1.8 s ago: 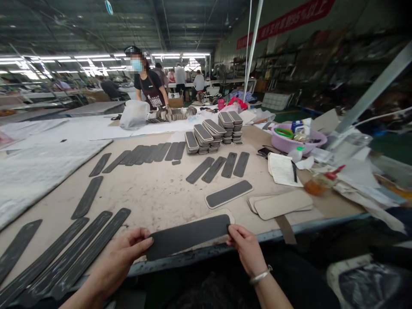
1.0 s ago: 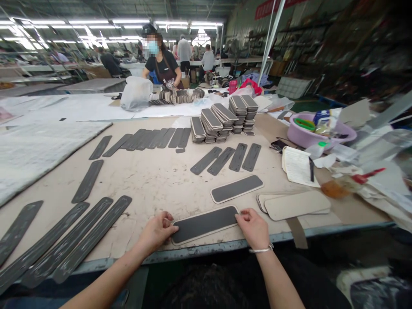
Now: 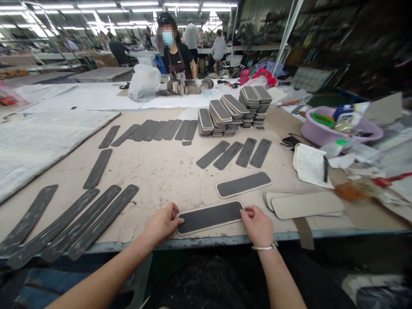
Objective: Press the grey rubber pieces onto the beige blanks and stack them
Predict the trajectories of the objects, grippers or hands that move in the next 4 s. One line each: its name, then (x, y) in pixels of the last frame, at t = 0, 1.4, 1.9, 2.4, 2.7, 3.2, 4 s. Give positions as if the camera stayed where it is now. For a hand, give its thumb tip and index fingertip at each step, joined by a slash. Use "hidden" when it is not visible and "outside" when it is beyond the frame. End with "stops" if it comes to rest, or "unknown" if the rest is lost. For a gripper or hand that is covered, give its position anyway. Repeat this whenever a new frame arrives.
grey rubber strip: (210, 217) (209, 218) (208, 218) (211, 217) (208, 217) (210, 220) (253, 184)
beige blank: (210, 218) (209, 219) (208, 218) (211, 218) (208, 218) (210, 221) (252, 186)
left hand: (180, 219)/(176, 215) (179, 222)/(183, 217) (179, 222)/(183, 218) (179, 222)/(184, 217) (180, 222)/(183, 219) (180, 220)/(180, 219) (234, 182)/(228, 180)
right hand: (243, 210)/(245, 211) (242, 211)/(242, 211) (242, 211)/(243, 209) (192, 248)/(193, 219) (231, 221)/(235, 202) (239, 219)/(245, 201) (280, 217)/(292, 206)

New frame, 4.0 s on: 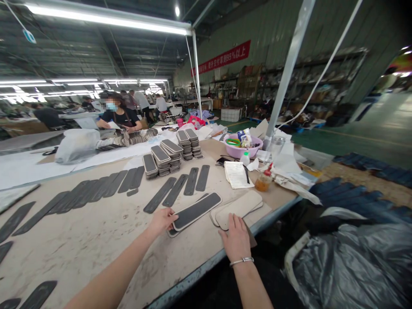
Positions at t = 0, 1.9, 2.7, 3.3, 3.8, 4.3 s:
grey rubber strip: (37, 297) outside outside (158, 276) stops
beige blank: (239, 209) (171, 271) (160, 267) (163, 278) stops
left hand: (179, 216)/(175, 216) outside outside (125, 299)/(120, 296) (123, 303)/(119, 295) (123, 303)/(119, 297)
right hand: (225, 231)/(230, 215) (180, 284)/(174, 262) (186, 253)/(181, 249) (196, 242)/(201, 244) (193, 245)/(202, 246) (193, 245)/(202, 247)

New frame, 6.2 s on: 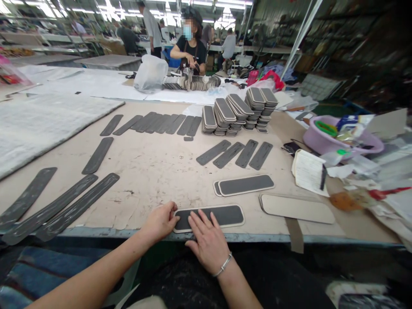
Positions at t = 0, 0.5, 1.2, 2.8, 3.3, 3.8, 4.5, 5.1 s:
grey rubber strip: (209, 217) (208, 217) (210, 216) (244, 184) stops
beige blank: (209, 218) (208, 219) (210, 218) (244, 185) stops
grey rubber strip: (81, 205) (81, 205) (81, 205) (81, 205) (71, 208) (69, 204) (206, 247) (214, 222)
beige blank: (297, 209) (297, 209) (297, 209) (312, 216) (263, 220) (211, 225) (228, 230) (228, 230)
left hand: (177, 217)/(176, 213) (176, 218)/(176, 214) (185, 212)/(184, 208) (198, 213)/(203, 210) (26, 256)/(33, 240) (44, 228)/(52, 224) (166, 234)/(163, 234) (187, 226)/(179, 219)
right hand: (188, 244)/(188, 218) (233, 218)/(241, 202) (250, 213)/(243, 215) (277, 214)/(273, 208) unknown

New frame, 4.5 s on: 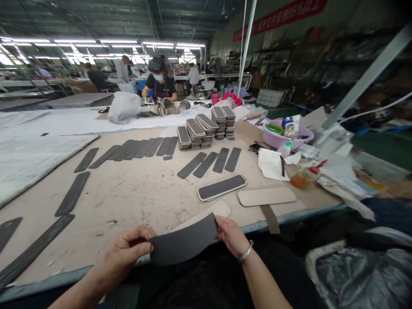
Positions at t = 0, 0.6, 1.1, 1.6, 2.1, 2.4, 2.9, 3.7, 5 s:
grey rubber strip: (185, 243) (196, 225) (196, 222) (196, 221) (196, 222) (196, 221) (198, 219) (200, 222) (196, 219)
beige blank: (201, 219) (201, 219) (193, 220) (192, 219) (192, 218) (192, 217) (195, 215) (198, 220) (192, 216)
left hand: (149, 245)/(148, 246) (174, 237)/(167, 235) (173, 237)/(168, 232) (173, 240)/(170, 232) (172, 238)/(170, 232) (173, 238)/(170, 232) (173, 239)/(171, 232) (174, 222)/(175, 216) (175, 216)/(176, 215)
right hand: (218, 217)/(207, 219) (225, 204)/(229, 206) (223, 204)/(229, 207) (222, 205)/(229, 207) (223, 205)/(228, 207) (224, 204)/(229, 206) (182, 255)/(180, 227) (225, 210)/(227, 203) (201, 220)/(202, 210)

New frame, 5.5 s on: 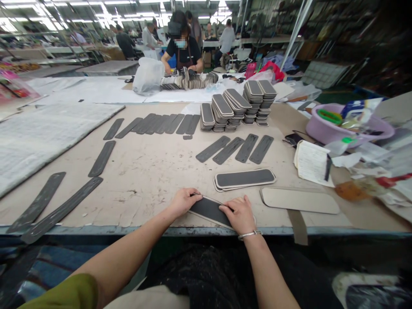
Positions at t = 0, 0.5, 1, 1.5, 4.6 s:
grey rubber strip: (216, 212) (225, 215) (226, 215) (225, 211) (239, 174)
beige blank: (216, 213) (225, 216) (226, 216) (225, 211) (239, 175)
grey rubber strip: (65, 208) (65, 208) (65, 208) (65, 208) (56, 207)
left hand: (201, 197)/(201, 199) (203, 198)/(202, 198) (203, 197)/(200, 195) (234, 249)/(231, 216) (35, 242)/(46, 231)
right hand: (221, 207)/(223, 210) (213, 214)/(217, 196) (231, 227)/(240, 208) (236, 226)/(242, 209) unknown

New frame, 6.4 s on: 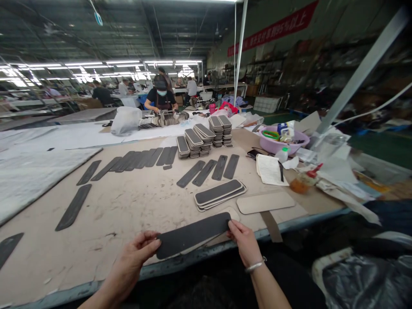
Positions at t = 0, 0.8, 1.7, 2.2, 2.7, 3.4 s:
grey rubber strip: (194, 233) (208, 230) stops
left hand: (160, 242)/(158, 238) (182, 239)/(179, 231) (183, 243)/(180, 234) (174, 253)/(183, 249) stops
right hand: (230, 222)/(225, 221) (234, 214)/(238, 218) (233, 215)/(238, 219) (234, 215)/(238, 218) (235, 214)/(238, 219) (196, 250)/(196, 225)

